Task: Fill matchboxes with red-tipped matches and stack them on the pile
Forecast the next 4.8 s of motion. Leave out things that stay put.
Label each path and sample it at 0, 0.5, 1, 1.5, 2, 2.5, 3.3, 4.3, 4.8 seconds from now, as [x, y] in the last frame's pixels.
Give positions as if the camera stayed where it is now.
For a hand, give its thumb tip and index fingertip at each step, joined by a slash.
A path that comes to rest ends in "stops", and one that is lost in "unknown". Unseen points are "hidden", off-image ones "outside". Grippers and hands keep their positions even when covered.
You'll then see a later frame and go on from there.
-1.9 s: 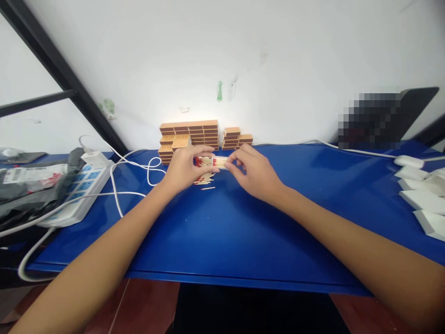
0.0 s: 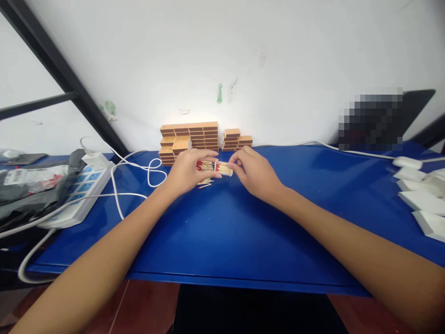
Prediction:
white matchbox tray with matches: [224, 168] [214, 158] [214, 159] [219, 166] [226, 175] [230, 185] stops
left hand: [222, 178]/[220, 157] [214, 165]/[210, 149] [211, 165]/[209, 149] [218, 174]/[215, 155] [225, 183]/[223, 163] [230, 194]/[230, 170] stops
right hand: [230, 164]/[231, 167] [212, 184]/[211, 185] [208, 187]/[206, 190] [227, 165]/[228, 169] [227, 169]/[227, 170] [225, 178]/[229, 179] [225, 181]/[229, 180] [229, 181]/[231, 181] [231, 182]/[230, 183]

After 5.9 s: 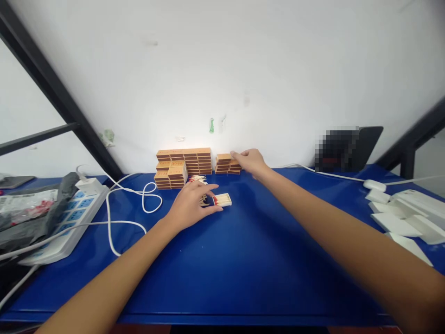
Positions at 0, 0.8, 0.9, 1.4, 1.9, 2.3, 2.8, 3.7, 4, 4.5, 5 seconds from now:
white matchbox tray with matches: [222, 199] [216, 186] [217, 187] [219, 188] [223, 193] [222, 200] hidden hidden hidden hidden hidden
orange matchbox sleeve: [225, 156] [237, 183] [237, 182] [238, 184] [237, 188] [230, 196] [222, 189] [149, 188] [150, 186] hidden hidden
left hand: [222, 209]/[221, 187] [215, 195]/[210, 174] [217, 196]/[211, 174] [220, 197]/[214, 174] [223, 202]/[218, 177] [230, 211]/[224, 180] [217, 196]/[215, 174] [153, 185]/[140, 178] [160, 188]/[145, 186] [160, 170]/[143, 159] [164, 168]/[155, 167]
right hand: [231, 153]/[238, 161] [238, 178]/[244, 187] [238, 178]/[242, 186] [242, 180]/[242, 187] [239, 181]/[241, 189] [232, 188]/[224, 192] [237, 186]/[228, 182] [244, 179]/[242, 184] [242, 181]/[240, 187] stops

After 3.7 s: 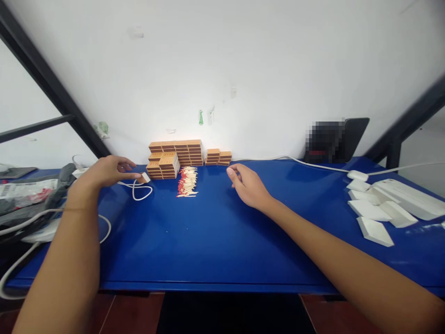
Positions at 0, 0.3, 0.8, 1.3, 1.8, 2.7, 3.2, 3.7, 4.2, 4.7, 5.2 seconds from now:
orange matchbox sleeve: [143, 178] [144, 177] hidden hidden [150, 165] [152, 159] hidden hidden hidden hidden hidden
empty white matchbox tray: [369, 210] [369, 210] [369, 210] [369, 210] [369, 210] [369, 210] [369, 210] [329, 201] [281, 191] stops
empty white matchbox tray: hidden hidden hidden hidden hidden hidden hidden hidden [354, 188] [311, 179] [310, 180]
left hand: [145, 176]/[134, 169] [152, 179]/[139, 177] [151, 162]/[136, 151] [155, 159]/[148, 158] [156, 168]/[147, 156] [163, 166]/[149, 144] [177, 164]/[175, 150] [184, 169]/[186, 157] [186, 169]/[186, 160] [186, 169]/[186, 163] [187, 170]/[188, 165]
right hand: [228, 169]/[228, 175] [227, 171]/[227, 178] [227, 170]/[228, 179] [226, 170]/[227, 179] [226, 172]/[227, 179] [227, 173]/[231, 180] [329, 166]/[354, 173] unknown

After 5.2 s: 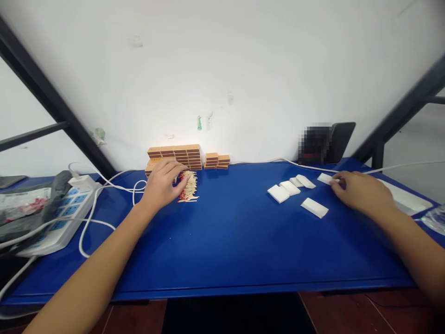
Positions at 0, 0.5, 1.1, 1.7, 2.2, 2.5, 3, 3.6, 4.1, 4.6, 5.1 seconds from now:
white matchbox tray: [325, 178] [290, 169] [263, 192] [263, 192] [253, 188] [210, 187] [188, 173] [195, 183] [199, 185] [191, 177] [191, 178]
left hand: [188, 175]/[189, 170] [189, 176]/[190, 170] [189, 180]/[189, 178] [188, 178]/[188, 176] [198, 186]/[196, 182] [204, 197]/[205, 181] [186, 179]/[184, 171] [193, 190]/[192, 179] [195, 192]/[194, 181] [188, 184]/[185, 177] [188, 185]/[185, 178]
right hand: [331, 181]/[332, 181] [292, 169]/[295, 175] [250, 170]/[260, 175] [231, 165]/[229, 159] [248, 192]/[259, 191] [212, 192]/[213, 188] [198, 200]/[200, 201] [212, 186]/[213, 190] [206, 186]/[205, 189] [194, 203]/[197, 206] [191, 201]/[191, 204]

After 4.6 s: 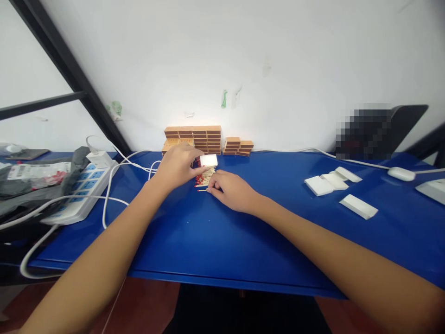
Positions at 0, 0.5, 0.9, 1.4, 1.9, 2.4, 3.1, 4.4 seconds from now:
white matchbox tray: [209, 161] [208, 162] [207, 162] [212, 169] [208, 162] [208, 162] [213, 171] [208, 164]
left hand: [205, 167]/[203, 159] [206, 169]/[202, 160] [205, 169]/[203, 161] [210, 176]/[210, 165] [206, 168]/[201, 163] [208, 168]/[200, 163] [211, 177]/[207, 169] [204, 171]/[200, 165]
right hand: [211, 188]/[213, 192] [207, 186]/[207, 189] [209, 185]/[210, 188] [219, 170]/[220, 172] [209, 185]/[210, 187] [205, 189]/[205, 191] [220, 168]/[219, 171] [220, 184]/[221, 186]

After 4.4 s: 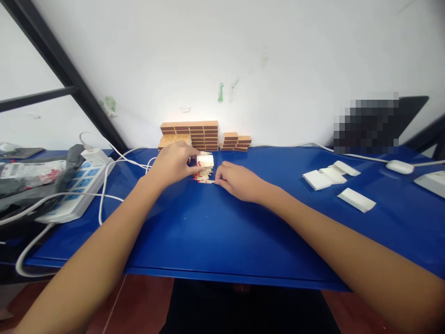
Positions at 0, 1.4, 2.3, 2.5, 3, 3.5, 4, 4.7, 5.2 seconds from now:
white matchbox tray: [205, 161] [211, 168] [207, 165] [213, 169] [212, 168] [204, 159] [203, 158] [212, 168] [204, 159]
left hand: [201, 168]/[197, 162] [208, 175]/[204, 166] [204, 172]/[201, 164] [211, 177]/[207, 168] [211, 175]/[206, 167] [200, 164]/[197, 159] [201, 165]/[196, 161] [211, 177]/[204, 169] [200, 166]/[197, 161]
right hand: [217, 180]/[218, 183] [218, 165]/[218, 167] [218, 167]/[220, 167] [218, 167]/[220, 166] [215, 168]/[216, 168] [206, 180]/[202, 182] [206, 180]/[205, 182] [218, 166]/[218, 167] [209, 180]/[207, 181]

